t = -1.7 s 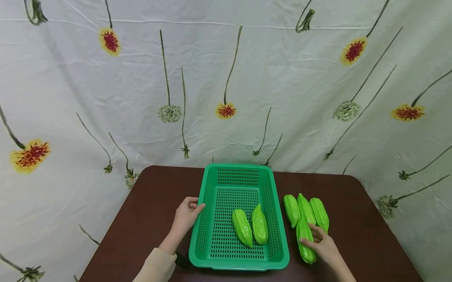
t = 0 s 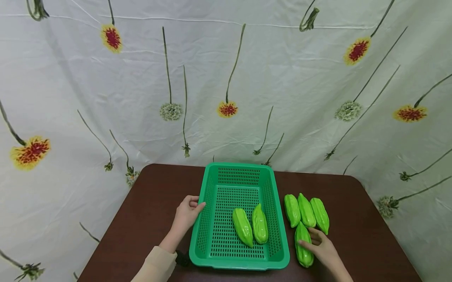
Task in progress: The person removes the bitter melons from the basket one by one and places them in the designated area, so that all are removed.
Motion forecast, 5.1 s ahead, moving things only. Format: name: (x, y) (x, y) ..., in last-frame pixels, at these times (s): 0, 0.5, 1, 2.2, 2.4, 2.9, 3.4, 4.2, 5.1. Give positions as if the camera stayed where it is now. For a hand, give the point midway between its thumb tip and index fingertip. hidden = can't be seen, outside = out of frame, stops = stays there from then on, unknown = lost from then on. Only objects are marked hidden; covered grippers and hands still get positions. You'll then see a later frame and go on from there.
green bitter melon: (243, 226) (243, 226) (243, 226) (243, 226) (243, 226) (243, 226) (243, 226) (242, 225) (248, 201)
right hand: (294, 231) (301, 215) (283, 192) (236, 192) (233, 196) (227, 205) (227, 212) (227, 216) (236, 190)

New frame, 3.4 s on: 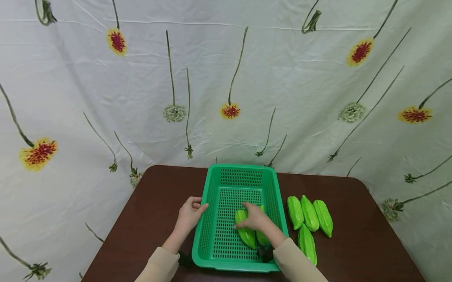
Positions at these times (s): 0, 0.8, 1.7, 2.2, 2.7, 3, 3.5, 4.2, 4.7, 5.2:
green bitter melon: (245, 229) (244, 227) (251, 203) (284, 198) (310, 204) (321, 209) (327, 222) (328, 245) (326, 252) (324, 254)
right hand: (229, 214) (230, 218) (238, 191) (271, 184) (299, 188) (310, 193) (315, 207) (314, 228) (312, 235) (310, 237)

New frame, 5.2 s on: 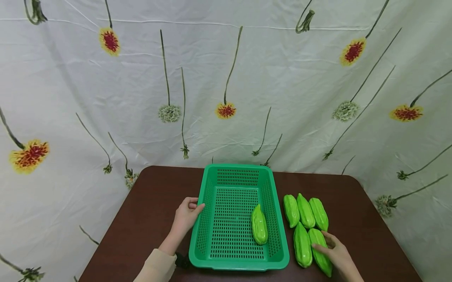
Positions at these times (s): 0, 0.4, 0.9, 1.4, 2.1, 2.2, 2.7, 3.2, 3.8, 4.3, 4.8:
right hand: (306, 235) (309, 233) (314, 211) (298, 188) (262, 187) (258, 188) (248, 192) (243, 199) (244, 207) (245, 214) (245, 213)

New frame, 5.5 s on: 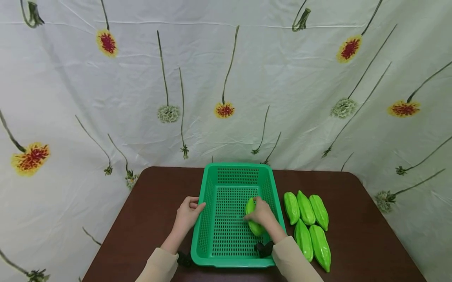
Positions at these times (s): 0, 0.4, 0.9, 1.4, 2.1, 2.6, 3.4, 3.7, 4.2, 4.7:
green bitter melon: (254, 216) (253, 211) (254, 208) (254, 207) (280, 203) (308, 208) (336, 228) (338, 237) (338, 246) (337, 247)
right hand: (240, 206) (239, 200) (240, 196) (241, 195) (268, 191) (296, 196) (322, 215) (324, 223) (323, 231) (322, 232)

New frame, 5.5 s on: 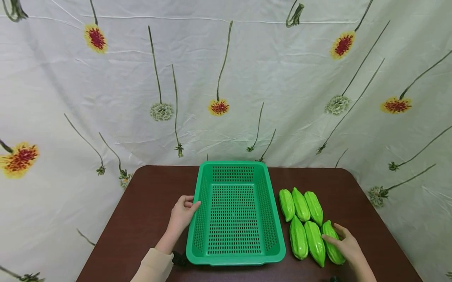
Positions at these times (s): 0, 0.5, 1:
right hand: (319, 227) (322, 215) unknown

